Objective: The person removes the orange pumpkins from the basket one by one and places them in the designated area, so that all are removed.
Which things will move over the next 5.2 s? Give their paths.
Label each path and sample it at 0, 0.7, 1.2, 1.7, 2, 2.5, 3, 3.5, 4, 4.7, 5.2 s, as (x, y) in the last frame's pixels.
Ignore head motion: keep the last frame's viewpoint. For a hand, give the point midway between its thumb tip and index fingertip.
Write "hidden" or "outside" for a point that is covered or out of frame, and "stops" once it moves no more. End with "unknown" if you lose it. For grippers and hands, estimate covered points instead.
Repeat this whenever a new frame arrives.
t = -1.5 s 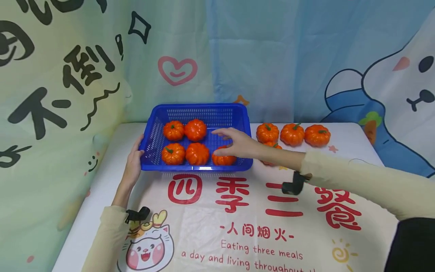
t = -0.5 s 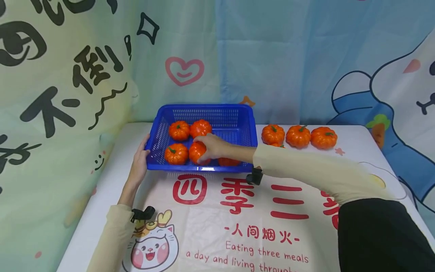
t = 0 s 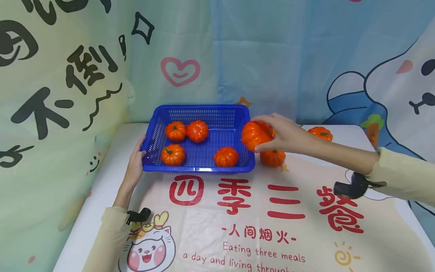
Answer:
small orange pumpkin: (258, 136) (315, 146) (309, 143) (307, 141) (306, 140) (305, 140) (306, 141) (306, 143) (306, 147) (302, 157) (302, 158)
right hand: (256, 136) (313, 145) (309, 143) (304, 140) (305, 140) (305, 141) (303, 135) (305, 139) (307, 145) (306, 156) (308, 140)

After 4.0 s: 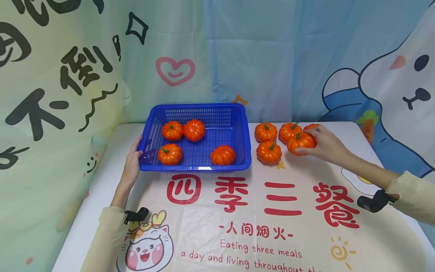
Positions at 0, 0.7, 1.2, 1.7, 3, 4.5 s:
small orange pumpkin: (301, 144) (298, 155) stops
small orange pumpkin: (194, 130) (194, 130) (194, 130) (194, 130) (193, 130) (268, 159)
right hand: (303, 142) (302, 153) (303, 138) (278, 155) (195, 131) (270, 158)

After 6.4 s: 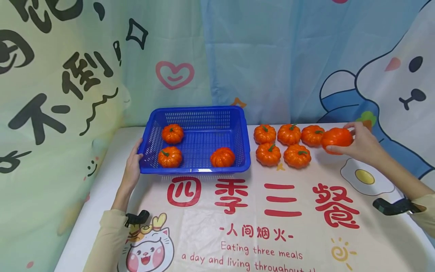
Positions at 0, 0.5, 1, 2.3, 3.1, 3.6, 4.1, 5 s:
small orange pumpkin: (336, 141) (338, 137) (340, 139) (334, 148) (324, 157) stops
small orange pumpkin: (222, 158) (222, 158) (222, 158) (222, 158) (222, 158) (222, 158) (222, 158) (214, 144)
right hand: (338, 137) (338, 133) (339, 136) (336, 146) (326, 156) (299, 144) (228, 148) (215, 146)

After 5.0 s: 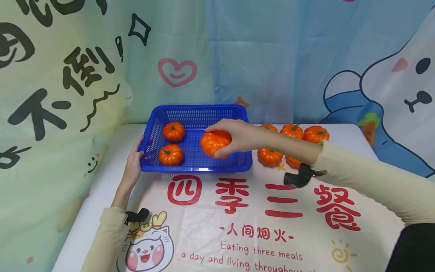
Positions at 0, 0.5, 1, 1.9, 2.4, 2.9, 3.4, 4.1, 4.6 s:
small orange pumpkin: (216, 143) (273, 160) (283, 155) (282, 154) (282, 157) (283, 160) (281, 160) (281, 166) (275, 172)
right hand: (217, 145) (272, 160) (280, 152) (281, 153) (282, 155) (281, 156) (283, 156) (286, 166) (280, 173)

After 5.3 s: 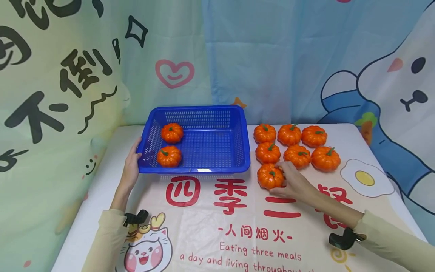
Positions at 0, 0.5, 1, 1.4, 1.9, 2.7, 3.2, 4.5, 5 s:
small orange pumpkin: (172, 134) (172, 134) (172, 134) (172, 134) (172, 133) (173, 133) (208, 156) (304, 179) (304, 178)
right hand: (276, 177) (273, 168) (242, 159) (190, 129) (174, 132) (176, 130) (212, 154) (305, 176) (304, 175)

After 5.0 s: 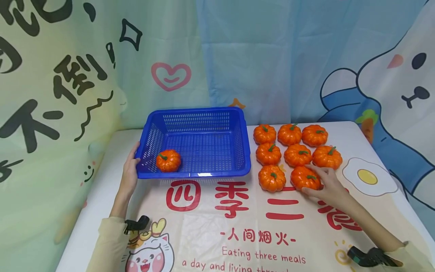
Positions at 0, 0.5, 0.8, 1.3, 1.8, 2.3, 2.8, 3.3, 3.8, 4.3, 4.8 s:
small orange pumpkin: (169, 161) (169, 161) (169, 161) (169, 161) (169, 161) (169, 161) (169, 161) (167, 162) (178, 151) (256, 184) (336, 175)
right hand: (306, 176) (306, 176) (310, 175) (301, 178) (267, 188) (199, 161) (170, 155) (169, 161) (183, 149) (260, 178) (336, 170)

